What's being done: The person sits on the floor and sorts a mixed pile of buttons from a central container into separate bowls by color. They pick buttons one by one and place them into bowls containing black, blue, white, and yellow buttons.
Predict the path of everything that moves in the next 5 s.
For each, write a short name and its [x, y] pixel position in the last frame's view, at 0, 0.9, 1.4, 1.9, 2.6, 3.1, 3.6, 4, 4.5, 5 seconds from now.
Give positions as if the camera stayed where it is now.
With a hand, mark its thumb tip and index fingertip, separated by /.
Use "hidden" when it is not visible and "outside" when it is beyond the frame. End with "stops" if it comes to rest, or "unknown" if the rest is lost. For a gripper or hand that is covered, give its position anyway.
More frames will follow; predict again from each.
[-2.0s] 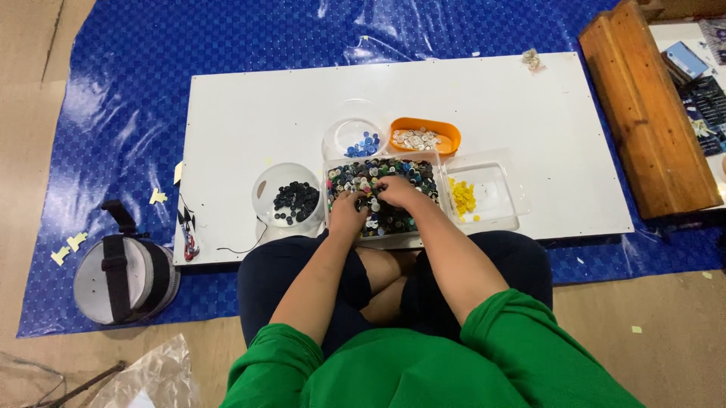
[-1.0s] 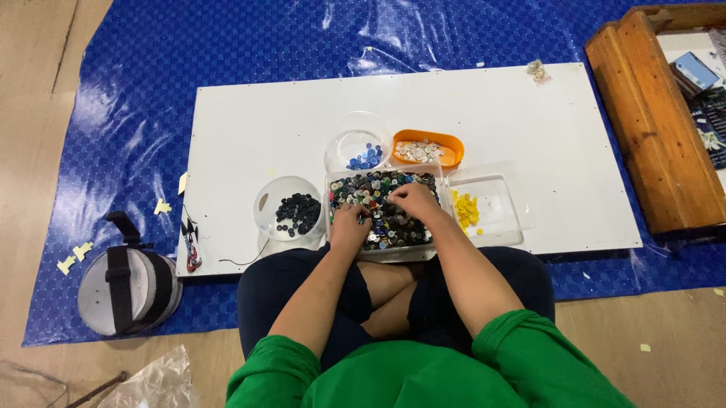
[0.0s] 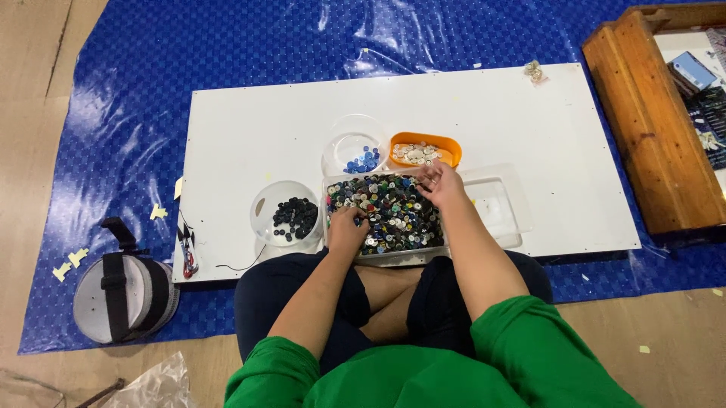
white button: hidden hidden hidden [375, 185] [415, 161] hidden hidden hidden hidden hidden
left hand: [365, 220]/[363, 218] [360, 215]/[357, 204] [364, 218]/[361, 204] [364, 219]/[363, 208] [363, 218]/[361, 212] [365, 218]/[363, 213] [371, 223]/[359, 201] [378, 228]/[358, 195] [375, 228]/[358, 200] [378, 232]/[361, 202]
right hand: [436, 160]/[430, 165] [382, 215]/[382, 208] [374, 204]/[369, 193] [379, 188]/[374, 184] [420, 160]/[422, 167] [407, 177]/[406, 175] [408, 213]/[424, 197] [402, 197]/[426, 180] [408, 182]/[408, 172] [397, 181]/[395, 174]

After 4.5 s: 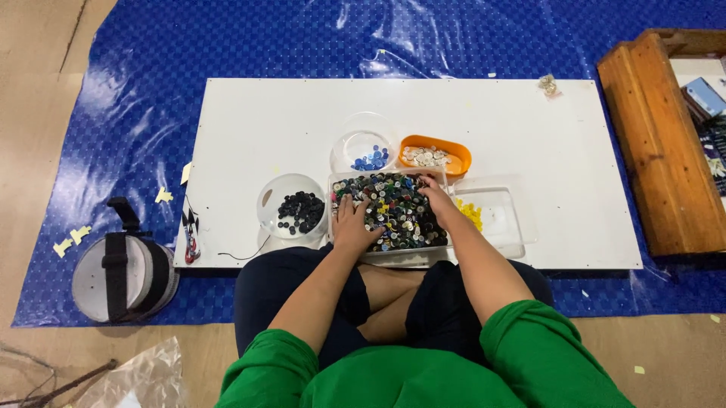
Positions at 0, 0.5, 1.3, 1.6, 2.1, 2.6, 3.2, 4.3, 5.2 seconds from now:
left hand: [384, 231]/[368, 202] [387, 235]/[371, 203] [379, 233]/[365, 195] [375, 224]/[367, 198] [370, 222]/[373, 208] [370, 213]/[375, 210] [370, 214]/[374, 211] [374, 212]/[373, 212] [383, 218]/[379, 217]
right hand: [420, 188]/[420, 177] [409, 186]/[407, 178] [381, 226]/[367, 209] [399, 218]/[388, 213] [410, 208]/[403, 203] [408, 219]/[403, 209] [408, 222]/[404, 217] [446, 165]/[448, 165] [432, 170]/[430, 171]

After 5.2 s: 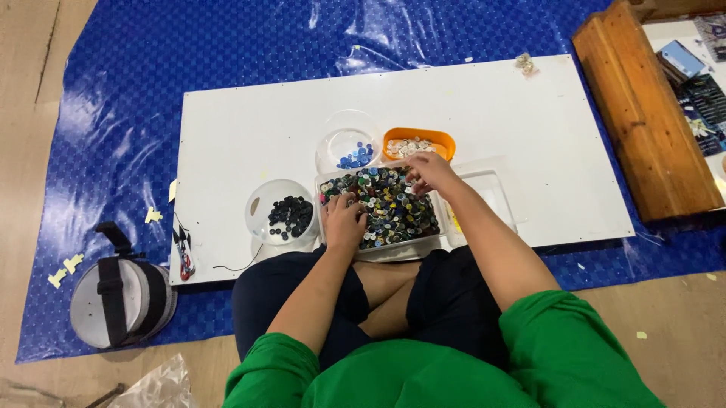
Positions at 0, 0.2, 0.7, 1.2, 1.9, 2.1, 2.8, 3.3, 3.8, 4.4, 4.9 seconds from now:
black button: hidden hidden [330, 209] [296, 205] hidden hidden hidden hidden hidden hidden hidden
left hand: [365, 213]/[361, 212] [362, 209]/[361, 209] [339, 201]/[339, 198] [296, 209]/[297, 205] [331, 201]/[338, 193] [367, 230]/[359, 193] [367, 239]/[346, 203] [355, 223]/[356, 199] [355, 219]/[358, 208] [366, 234]/[371, 210] [362, 230]/[359, 215]
right hand: [406, 160]/[405, 162] [401, 182]/[401, 179] [361, 237]/[356, 209] [346, 248]/[333, 242] [396, 208]/[394, 208] [403, 197]/[399, 196] [376, 238]/[388, 203] [384, 216]/[381, 195] [378, 216]/[368, 203] [395, 200]/[389, 193] [397, 210]/[398, 202]

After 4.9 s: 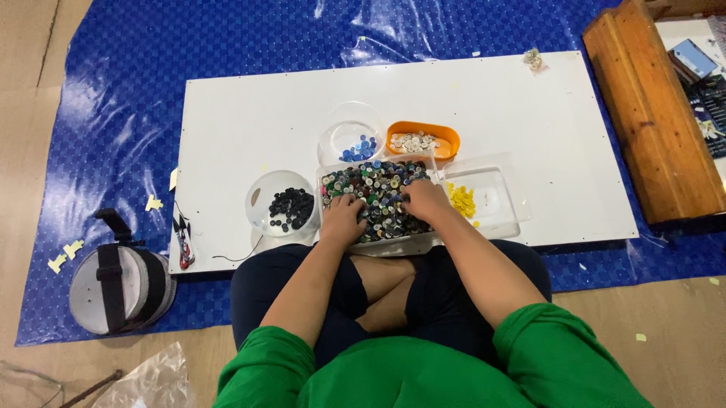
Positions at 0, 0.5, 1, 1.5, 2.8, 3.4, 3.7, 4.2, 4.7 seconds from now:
left hand: [366, 222]/[363, 207] [361, 219]/[361, 204] [360, 218]/[359, 204] [358, 215]/[360, 206] [356, 208]/[357, 204] [350, 206]/[355, 200] [349, 207]/[353, 200] [352, 209]/[355, 202] [357, 210]/[361, 205]
right hand: [402, 203]/[403, 195] [395, 205]/[383, 195] [383, 194]/[368, 187] [366, 189]/[367, 191] [447, 177]/[464, 182] [389, 214]/[404, 191] [394, 207]/[407, 188] [394, 205]/[416, 185] [389, 200]/[403, 185]

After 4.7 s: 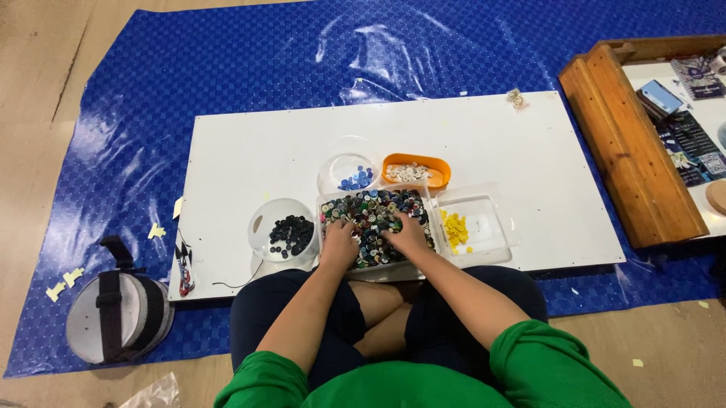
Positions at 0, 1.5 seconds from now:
left hand: [352, 238]/[355, 233] [361, 250]/[359, 229]
right hand: [383, 229]/[395, 214] [393, 212]/[402, 196]

